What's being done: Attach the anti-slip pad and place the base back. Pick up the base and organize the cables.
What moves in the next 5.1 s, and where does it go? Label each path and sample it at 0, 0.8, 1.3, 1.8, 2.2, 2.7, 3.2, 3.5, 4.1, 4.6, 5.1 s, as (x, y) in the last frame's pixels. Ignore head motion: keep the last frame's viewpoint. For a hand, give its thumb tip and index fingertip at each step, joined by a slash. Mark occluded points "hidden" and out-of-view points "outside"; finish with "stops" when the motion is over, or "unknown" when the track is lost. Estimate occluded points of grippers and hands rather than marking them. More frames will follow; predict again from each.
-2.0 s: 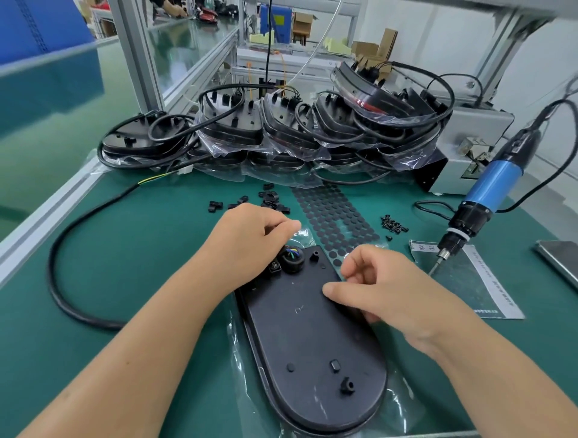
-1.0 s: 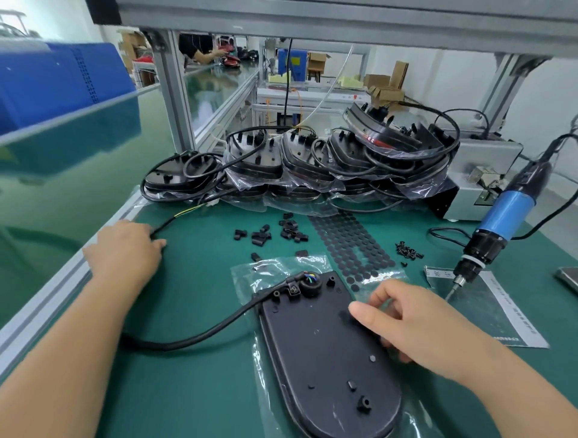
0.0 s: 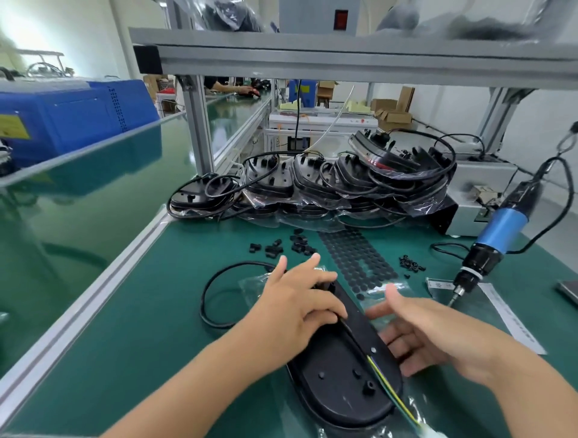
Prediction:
black oval base with cable: (341, 361) (290, 334) (166, 264) (135, 263) (46, 268) outside outside outside outside hidden hidden
left hand: (334, 308)/(350, 311) (249, 281)/(196, 244) (183, 246)/(158, 250) (145, 239)/(116, 257) (33, 229)/(46, 260) outside outside unknown
right hand: (376, 290)/(362, 318) (293, 312)/(304, 302) (150, 268)/(203, 233) (120, 286)/(136, 228) (25, 300)/(16, 243) outside outside (69, 301)/(68, 261) (288, 245)/(277, 230) (335, 224)/(326, 213) (354, 222)/(346, 210)

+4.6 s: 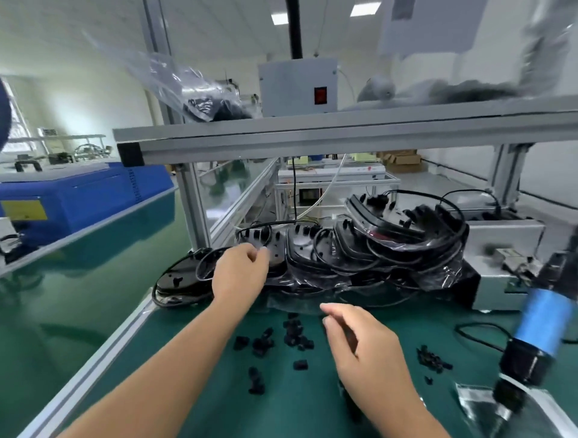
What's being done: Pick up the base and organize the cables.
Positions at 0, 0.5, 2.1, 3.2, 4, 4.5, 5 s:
black oval base with cable: (388, 221) (396, 224) (309, 407) outside outside outside outside
left hand: (260, 246)/(256, 269) (396, 199)/(364, 214) (297, 267)/(310, 261) (284, 292)/(292, 287) (154, 199)/(180, 217) (140, 221)/(161, 231) (171, 298)/(188, 315)
right hand: (327, 321)/(315, 307) (351, 315)/(341, 298) outside (274, 284)/(274, 258) (185, 235)/(210, 253) (176, 235)/(204, 275) (218, 230)/(200, 261)

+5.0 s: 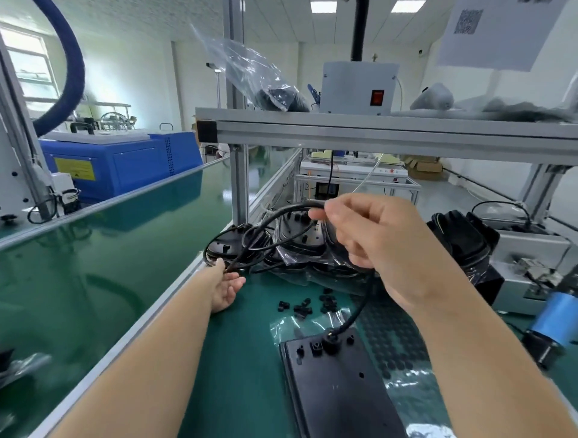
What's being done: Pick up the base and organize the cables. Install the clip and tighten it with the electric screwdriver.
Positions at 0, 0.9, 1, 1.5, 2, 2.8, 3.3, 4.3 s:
black oval base with cable: (339, 393) (346, 406) (348, 409) (344, 406) (346, 418) (347, 428) stops
small black cable clip: hidden hidden hidden (293, 327) (309, 311) (327, 349) (328, 353) (324, 354)
left hand: (222, 262)/(237, 278) (268, 302)/(271, 291) (298, 316)/(311, 309) (294, 327)/(306, 322) (305, 314)/(310, 313) (337, 341)/(319, 340) (336, 340)/(321, 346) (318, 350)/(321, 349)
right hand: (326, 202)/(309, 223) (336, 330)/(329, 341) (344, 333)/(341, 348) (349, 347)/(333, 337) (335, 352)/(330, 341) (331, 345)/(338, 346) stops

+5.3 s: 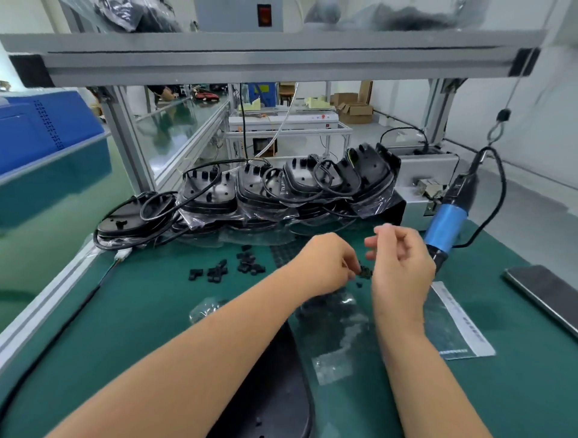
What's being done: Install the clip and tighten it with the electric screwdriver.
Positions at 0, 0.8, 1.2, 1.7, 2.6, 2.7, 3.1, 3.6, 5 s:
black oval base with cable: (266, 384) (266, 384) (266, 384) (266, 384) (255, 381) (254, 380) (260, 377) (264, 379) (264, 373)
blue electric screwdriver: (446, 228) (446, 227) (430, 217) (432, 209) (327, 166) (301, 167) (286, 185) (262, 192) (252, 190)
small black screw: hidden hidden (345, 295) (341, 288) (264, 294) (249, 300) (249, 313) (239, 316) (238, 318)
left hand: (350, 270)/(357, 267) (368, 286)/(367, 284) (348, 287)/(353, 289) (342, 290)/(344, 295) (226, 330)/(225, 318) (229, 336)/(228, 317) (223, 314)/(234, 309) (227, 311)/(229, 315) (229, 307)/(223, 317)
right hand: (385, 227)/(374, 232) (462, 243)/(453, 250) (414, 223)/(399, 231) (417, 217)/(392, 219) (293, 181)/(290, 181) (264, 186)/(266, 182) (251, 209)/(254, 204) (219, 222)/(234, 210) (239, 197)/(227, 193)

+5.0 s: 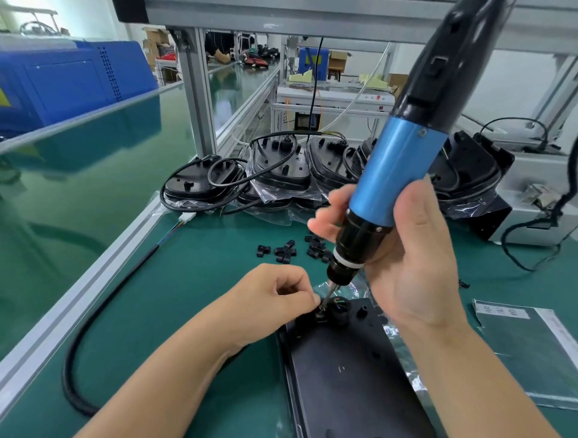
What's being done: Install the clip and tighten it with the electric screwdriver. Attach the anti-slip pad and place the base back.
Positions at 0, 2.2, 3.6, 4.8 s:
blue electric screwdriver: (397, 172) (390, 186) (440, 171) (556, 238)
sheet of black anti-slip pads: (393, 339) (393, 339) (393, 339) (408, 301)
left hand: (319, 299)/(308, 308) (319, 292)/(314, 305) (316, 297)/(312, 309) (409, 341)/(390, 268)
right hand: (402, 179)/(359, 170) (416, 169)/(330, 160) (448, 141)/(390, 110) (558, 239)/outside

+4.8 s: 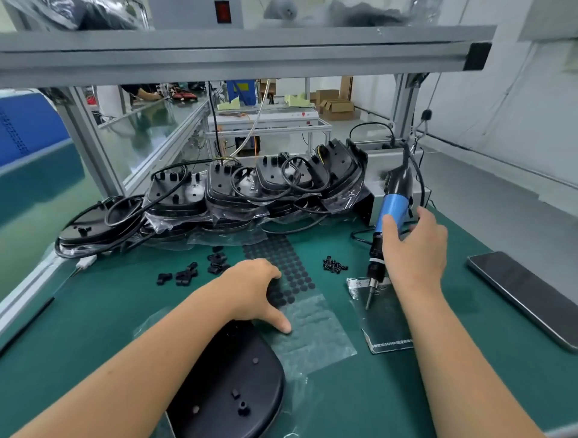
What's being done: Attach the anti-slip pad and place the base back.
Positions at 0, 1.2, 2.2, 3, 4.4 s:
sheet of black anti-slip pads: (294, 294) (281, 287) (276, 282) (250, 271) (250, 271)
round black anti-slip pad: hidden (288, 284) (286, 289) (233, 329) (234, 327)
left hand: (291, 328)/(282, 268) (290, 290)/(284, 281) (274, 281)/(272, 235) (208, 276)/(219, 276) (206, 274)/(211, 288)
right hand: (390, 215)/(420, 206) (289, 285)/(298, 281) (284, 288)/(290, 294) (230, 326)/(229, 335) (227, 327)/(246, 317)

